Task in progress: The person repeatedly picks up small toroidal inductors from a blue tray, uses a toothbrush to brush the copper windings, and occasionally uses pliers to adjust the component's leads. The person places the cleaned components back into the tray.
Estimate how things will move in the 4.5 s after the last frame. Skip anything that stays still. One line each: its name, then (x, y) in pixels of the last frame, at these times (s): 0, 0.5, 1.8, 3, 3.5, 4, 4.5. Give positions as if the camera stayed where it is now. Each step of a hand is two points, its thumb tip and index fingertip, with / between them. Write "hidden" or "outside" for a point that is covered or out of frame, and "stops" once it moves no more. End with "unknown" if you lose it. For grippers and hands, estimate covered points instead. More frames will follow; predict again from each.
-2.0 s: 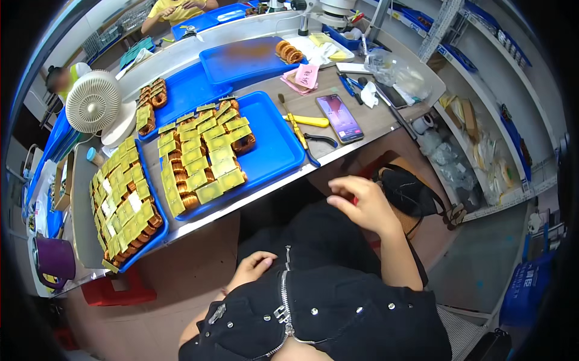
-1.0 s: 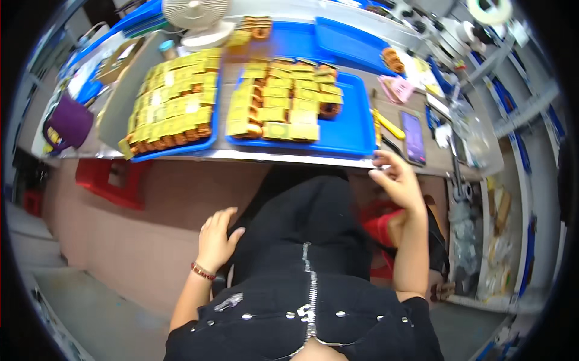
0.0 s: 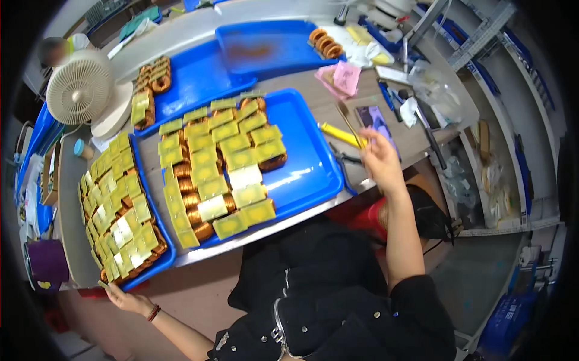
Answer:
yellow-handled toothbrush: (353, 126) (377, 189) (357, 239) (343, 290) (361, 295) (368, 236) (397, 166)
copper toroidal inductor with yellow board: (106, 282) (110, 309) (294, 272) (288, 269) (305, 283) (231, 161) (161, 91)
left hand: (109, 284)/(103, 280) (102, 318)/(94, 300) (310, 267)/(292, 256) (285, 297)/(276, 221) (293, 310)/(289, 228) (246, 180)/(231, 147) (166, 98)/(164, 82)
right hand: (361, 155)/(360, 134) (374, 185)/(367, 174) (318, 284)/(321, 233) (307, 277)/(321, 238) (312, 289)/(310, 259) (331, 212)/(350, 183) (383, 156)/(387, 149)

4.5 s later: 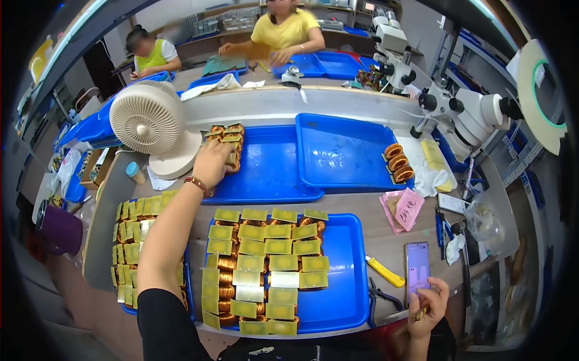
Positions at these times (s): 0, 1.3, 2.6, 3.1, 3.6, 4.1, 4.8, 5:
yellow-handled toothbrush: (420, 313) outside outside outside (378, 299) (450, 307) (412, 310) (425, 308)
copper toroidal inductor with yellow board: (228, 160) (202, 174) stops
copper toroidal inductor with yellow board: hidden hidden outside outside (271, 358) outside (289, 358) (291, 357)
left hand: (231, 169)/(234, 153) (187, 294)/(183, 283) outside/(285, 333) outside/(306, 341) (255, 358)/(293, 344) outside/(299, 347) outside/(310, 344) outside/(312, 344)
right hand: (414, 296)/(419, 293) (393, 345)/(399, 342) outside outside/(342, 355) (364, 317)/(397, 292) (443, 302)/(446, 292) (421, 300)/(423, 291) (429, 297)/(431, 288)

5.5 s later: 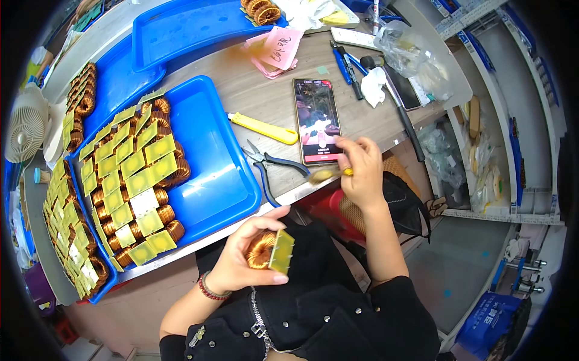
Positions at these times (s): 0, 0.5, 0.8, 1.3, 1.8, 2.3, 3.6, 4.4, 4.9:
yellow-handled toothbrush: (333, 173) (369, 115) (373, 99) (345, 114) (275, 180) (344, 221) (299, 290) (303, 274) (293, 165)
blue-and-black-handled pliers: (269, 166) (269, 166) (269, 166) (269, 166) (269, 166) (323, 217) (264, 289) (266, 272) (286, 163)
copper toroidal inductor with yellow board: (271, 251) (312, 175) (331, 142) (281, 233) (227, 267) (209, 285) (218, 297) (212, 295) (201, 293)
left hand: (285, 284)/(283, 227) (337, 191)/(320, 158) (355, 155)/(335, 130) (308, 257)/(293, 210) (257, 274)/(216, 237) (237, 290)/(197, 261) (240, 298)/(204, 275) (241, 295)/(188, 268) (235, 299)/(177, 262)
right hand: (339, 155)/(339, 141) (353, 123)/(351, 111) (363, 106)/(363, 93) (346, 117)/(344, 103) (280, 198)/(292, 151) (337, 222)/(332, 199) (304, 262)/(288, 252) (306, 243)/(283, 230) (299, 171)/(310, 143)

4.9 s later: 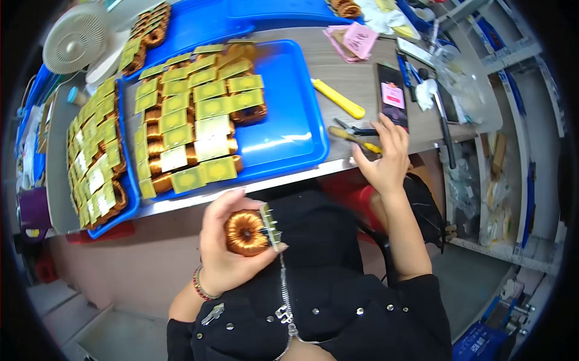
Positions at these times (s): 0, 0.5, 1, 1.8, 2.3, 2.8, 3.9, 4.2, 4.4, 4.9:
yellow-handled toothbrush: (355, 140) (389, 160) (418, 141) (359, 183) (303, 232) (305, 233) (312, 214) (315, 200) (309, 197) (352, 194)
copper toroidal inductor with yellow board: (252, 231) (253, 228) (251, 227) (257, 235) (267, 229) (260, 222) (264, 222) (270, 226) (269, 230) (272, 234)
left hand: (282, 247)/(241, 189) (282, 247)/(242, 187) (283, 245)/(238, 182) (214, 216)/(269, 186) (226, 207)/(276, 184) (221, 214)/(264, 175) (276, 224)/(219, 175) (282, 232)/(227, 175) (279, 232)/(234, 184) (277, 240)/(233, 190)
right hand: (358, 147)/(375, 124) (400, 146)/(404, 140) (406, 139)/(416, 120) (371, 187)/(373, 179) (319, 226)/(340, 234) (314, 243)/(331, 234) (339, 203)/(348, 204) (295, 234)/(291, 194) (282, 232)/(274, 201) (315, 215)/(323, 174)

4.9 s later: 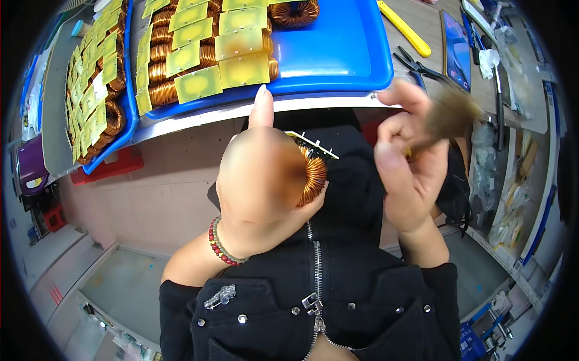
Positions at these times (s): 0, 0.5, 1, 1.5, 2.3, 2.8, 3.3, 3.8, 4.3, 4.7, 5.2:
yellow-handled toothbrush: (432, 134) (347, 193) (347, 188) (388, 172) (451, 123) (451, 113) (387, 131) (380, 75) (319, 45) (324, 35) (280, 182)
copper toroidal inductor with yellow board: (307, 171) (291, 176) (298, 174) (298, 163) (316, 153) (324, 140) (320, 130) (325, 98) (307, 25) (293, 24) (293, 24)
copper toroidal inductor with yellow board: (108, 118) (108, 118) (108, 118) (108, 118) (108, 118) (108, 118) (108, 118) (108, 118) (108, 118) (116, 121) (232, 163)
left hand: (307, 181)/(259, 95) (296, 176)/(234, 113) (304, 176)/(241, 108) (316, 163)/(257, 107) (341, 179)/(262, 75) (334, 154)/(296, 81) (316, 134)/(341, 119) (328, 133)/(304, 82) (145, 125)/(106, 117) (128, 122)/(121, 111) (261, 181)/(167, 161)
right hand: (377, 152)/(393, 97) (366, 194)/(368, 191) (372, 189)/(376, 185) (399, 178)/(404, 172) (450, 143)/(463, 134) (451, 136)/(458, 126) (407, 142)/(420, 130) (332, 137)/(327, 82) (323, 46)/(327, 6) (321, 53)/outside (299, 188)/(315, 182)

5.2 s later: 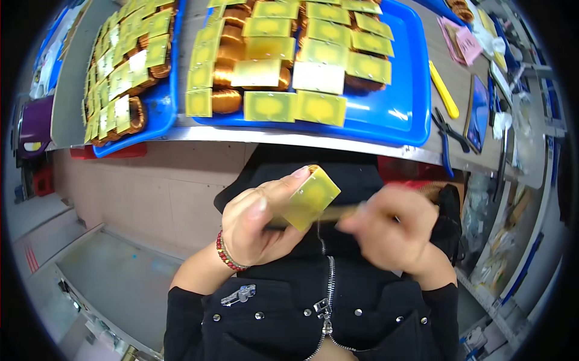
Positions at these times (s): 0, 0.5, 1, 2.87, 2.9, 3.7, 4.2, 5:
yellow-handled toothbrush: (330, 214) (392, 236) (403, 248) (386, 191) (362, 204) (381, 220) (405, 214) (439, 194)
copper toroidal inductor with yellow board: (309, 197) (353, 219) (360, 202) (334, 195) (334, 192) (342, 198) (346, 199) (370, 202)
left hand: (311, 209)/(262, 189) (346, 230)/(299, 133) (360, 230)/(358, 164) (302, 186)/(333, 156) (301, 183)/(331, 154) (347, 208)/(327, 159) (363, 220)/(320, 135) (351, 212)/(381, 218)
right hand: (345, 221)/(363, 220) (352, 264)/(376, 187) (350, 227)/(379, 200) (382, 205)/(386, 194) (375, 209)/(377, 201) (390, 223)/(390, 212) (415, 216)/(427, 210) (441, 206)/(449, 200)

